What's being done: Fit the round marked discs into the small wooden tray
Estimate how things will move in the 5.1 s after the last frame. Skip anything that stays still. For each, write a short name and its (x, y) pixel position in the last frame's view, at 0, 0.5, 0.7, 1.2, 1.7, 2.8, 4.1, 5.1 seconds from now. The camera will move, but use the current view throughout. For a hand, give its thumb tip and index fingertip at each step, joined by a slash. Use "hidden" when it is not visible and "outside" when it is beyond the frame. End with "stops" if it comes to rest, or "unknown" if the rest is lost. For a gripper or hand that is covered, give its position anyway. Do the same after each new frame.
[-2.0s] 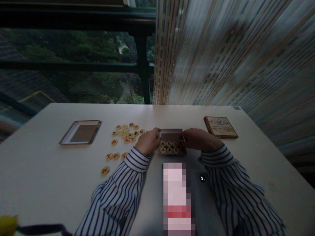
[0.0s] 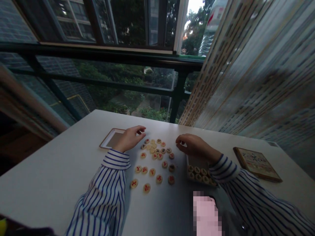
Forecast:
round wooden disc with black character: (153, 142) (153, 142) (153, 142) (152, 141) (150, 134) (149, 132) (153, 135) (154, 136)
left hand: (145, 134)/(146, 130) (142, 139)/(144, 133) (142, 138)/(144, 132) (141, 137)/(144, 131) (141, 133)/(144, 128) (150, 135)/(151, 130) (147, 146)/(150, 143) (149, 149)/(150, 147)
right hand: (179, 145)/(177, 145) (156, 141)/(156, 139) (152, 141)/(153, 138) (152, 142)/(152, 139) (151, 134)/(149, 134) (153, 132)/(151, 131) (156, 136)/(153, 135) (156, 135)/(155, 132)

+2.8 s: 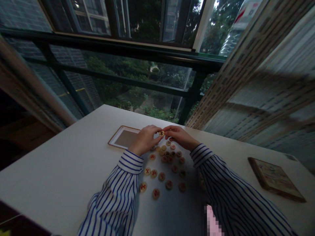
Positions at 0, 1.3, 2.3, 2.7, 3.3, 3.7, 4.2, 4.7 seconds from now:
round wooden disc with black character: (158, 149) (157, 147) (159, 147) (158, 145) (160, 132) (160, 131) (161, 133) (165, 136)
left hand: (162, 136)/(163, 132) (156, 147)/(160, 144) (158, 150)/(159, 148) (159, 148)/(160, 144) (162, 134)/(162, 130) (160, 130)/(162, 131) (162, 131)/(164, 133) (165, 133)/(168, 133)

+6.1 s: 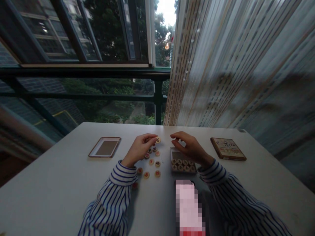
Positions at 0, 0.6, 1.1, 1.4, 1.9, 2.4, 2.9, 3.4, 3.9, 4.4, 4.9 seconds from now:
round wooden disc with black character: (158, 140) (176, 137) (180, 140) stops
left hand: (158, 139)/(159, 138) (176, 136)/(176, 135) (180, 138)/(180, 138) (181, 138)/(182, 139) (180, 138)/(179, 138) (181, 139)/(182, 138) (180, 139)/(180, 138) stops
right hand: (174, 142)/(170, 137) (186, 139)/(182, 135) (184, 141)/(180, 141) (185, 140)/(181, 142) (185, 140)/(180, 140) (185, 140)/(182, 139) (185, 140)/(183, 138) (185, 140)/(182, 138) (185, 142)/(181, 140) (185, 143)/(181, 140) (184, 145)/(179, 140)

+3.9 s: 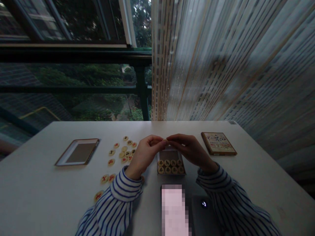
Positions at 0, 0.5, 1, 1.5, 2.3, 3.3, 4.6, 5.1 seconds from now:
round wooden disc with black character: (166, 142) (167, 141) (166, 142) (167, 145) (176, 148) (179, 154) stops
left hand: (166, 141)/(165, 141) (165, 139)/(165, 139) (165, 140)/(165, 140) (167, 143)/(166, 143) (160, 145)/(160, 143) (159, 150)/(160, 145) stops
right hand: (170, 143)/(166, 141) (170, 145)/(166, 140) (170, 147)/(164, 140) (169, 149)/(164, 144) (175, 150)/(171, 149) (180, 156)/(178, 155) stops

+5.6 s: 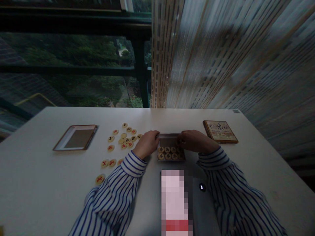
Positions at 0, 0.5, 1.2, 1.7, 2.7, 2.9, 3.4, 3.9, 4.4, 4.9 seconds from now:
left hand: (160, 138)/(161, 135) (160, 138)/(161, 134) (160, 138)/(162, 135) (159, 137)/(160, 134) (139, 124)/(139, 119) (134, 123)/(136, 118) (131, 132)/(134, 129) (125, 132)/(128, 126) (126, 128)/(126, 123) (126, 125)/(128, 121)
right hand: (181, 143)/(179, 143) (181, 142)/(179, 141) (182, 141)/(181, 142) (182, 139)/(180, 139) (179, 134)/(178, 134) (178, 134)/(176, 134) (170, 136)/(169, 138) (149, 138)/(148, 134) (138, 138)/(142, 135) (139, 135)/(142, 132)

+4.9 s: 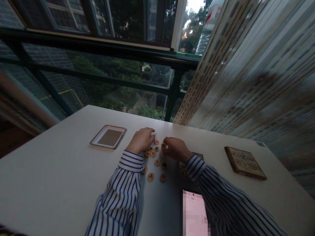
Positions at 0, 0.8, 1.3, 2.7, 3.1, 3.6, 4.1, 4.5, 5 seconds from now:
round wooden disc with black character: (165, 146) (180, 144) (188, 147) (191, 151) (191, 150) (192, 151) (193, 152) (196, 154) (198, 157)
left hand: (155, 135)/(155, 131) (177, 138)/(178, 137) (188, 146)/(188, 146) (190, 153)/(190, 150) (190, 151)/(192, 150) (192, 152)/(191, 150) (193, 153)/(193, 152) (188, 151)/(188, 148) (183, 151)/(183, 148)
right hand: (164, 146)/(166, 145) (180, 148)/(181, 143) (187, 151)/(189, 149) (191, 157)/(192, 153) (193, 157)/(190, 152) (194, 157)/(192, 152) (196, 159)/(192, 153) (198, 158)/(195, 153) (199, 159)/(197, 158)

